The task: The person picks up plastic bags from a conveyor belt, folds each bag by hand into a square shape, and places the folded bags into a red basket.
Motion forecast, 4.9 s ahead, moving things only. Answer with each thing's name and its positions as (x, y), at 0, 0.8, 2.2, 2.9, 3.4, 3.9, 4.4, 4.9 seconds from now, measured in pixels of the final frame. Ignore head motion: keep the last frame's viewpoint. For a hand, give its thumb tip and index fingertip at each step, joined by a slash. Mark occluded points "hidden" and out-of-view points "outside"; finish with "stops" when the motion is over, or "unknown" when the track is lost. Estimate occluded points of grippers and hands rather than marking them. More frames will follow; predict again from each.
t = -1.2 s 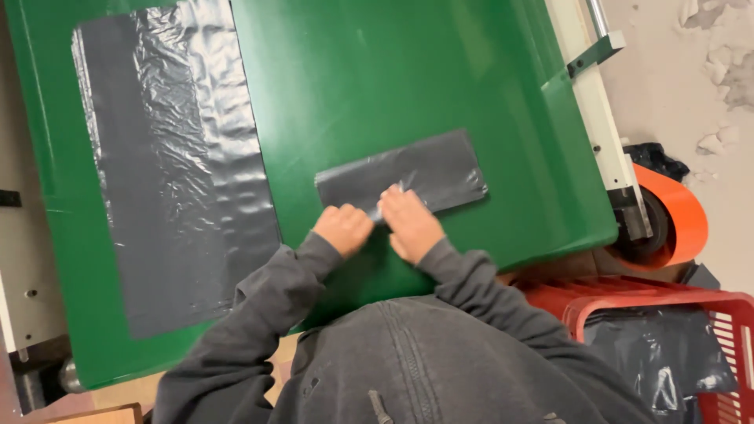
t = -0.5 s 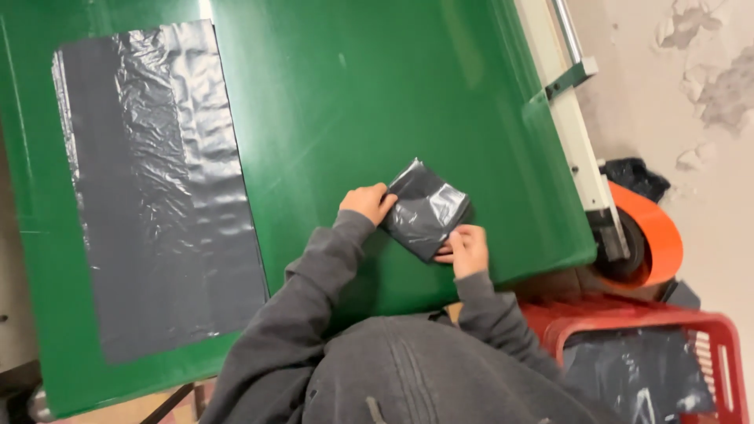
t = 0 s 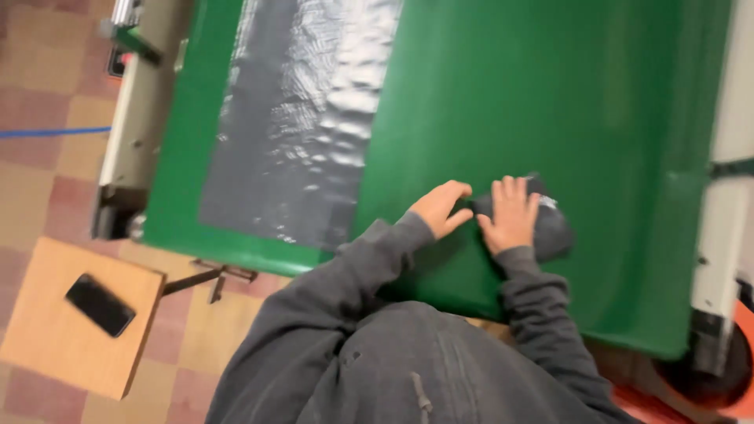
dark gray plastic bag: (527, 219) (543, 215) stops
dark gray plastic bag: (302, 106) (302, 106) (305, 126) (345, 176) (370, 156) (361, 153) (354, 166) (353, 155)
left hand: (468, 215)/(466, 193) (327, 264)/(310, 212) (316, 261)/(295, 217) (283, 145)/(281, 132) (311, 80)/(302, 77) (288, 87)/(337, 114) (279, 153)/(267, 131) (301, 186)/(296, 183)
right hand: (477, 218)/(496, 184) (367, 219)/(406, 195) (360, 204)/(393, 184) (444, 189)/(445, 183) (417, 100)/(433, 68) (403, 117)/(405, 105) (417, 196)/(412, 187) (343, 195)/(336, 168)

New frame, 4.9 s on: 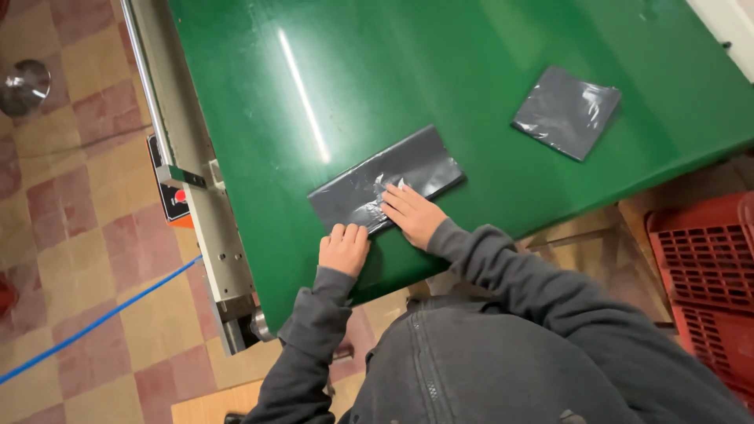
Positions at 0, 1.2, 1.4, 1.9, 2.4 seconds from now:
dark gray plastic bag: (567, 113) (567, 113) (567, 113) (524, 119) (575, 161)
dark gray plastic bag: (386, 181) (414, 194) (468, 173) (509, 121) (553, 154)
left hand: (365, 232)/(360, 233) (390, 188)/(377, 186) (436, 171)/(427, 169) (486, 100)/(467, 106) (537, 131)/(542, 113)
right hand: (401, 216)/(381, 200) (435, 206)/(435, 203) (477, 187)/(494, 170) (525, 133)/(546, 131) (563, 154)/(623, 95)

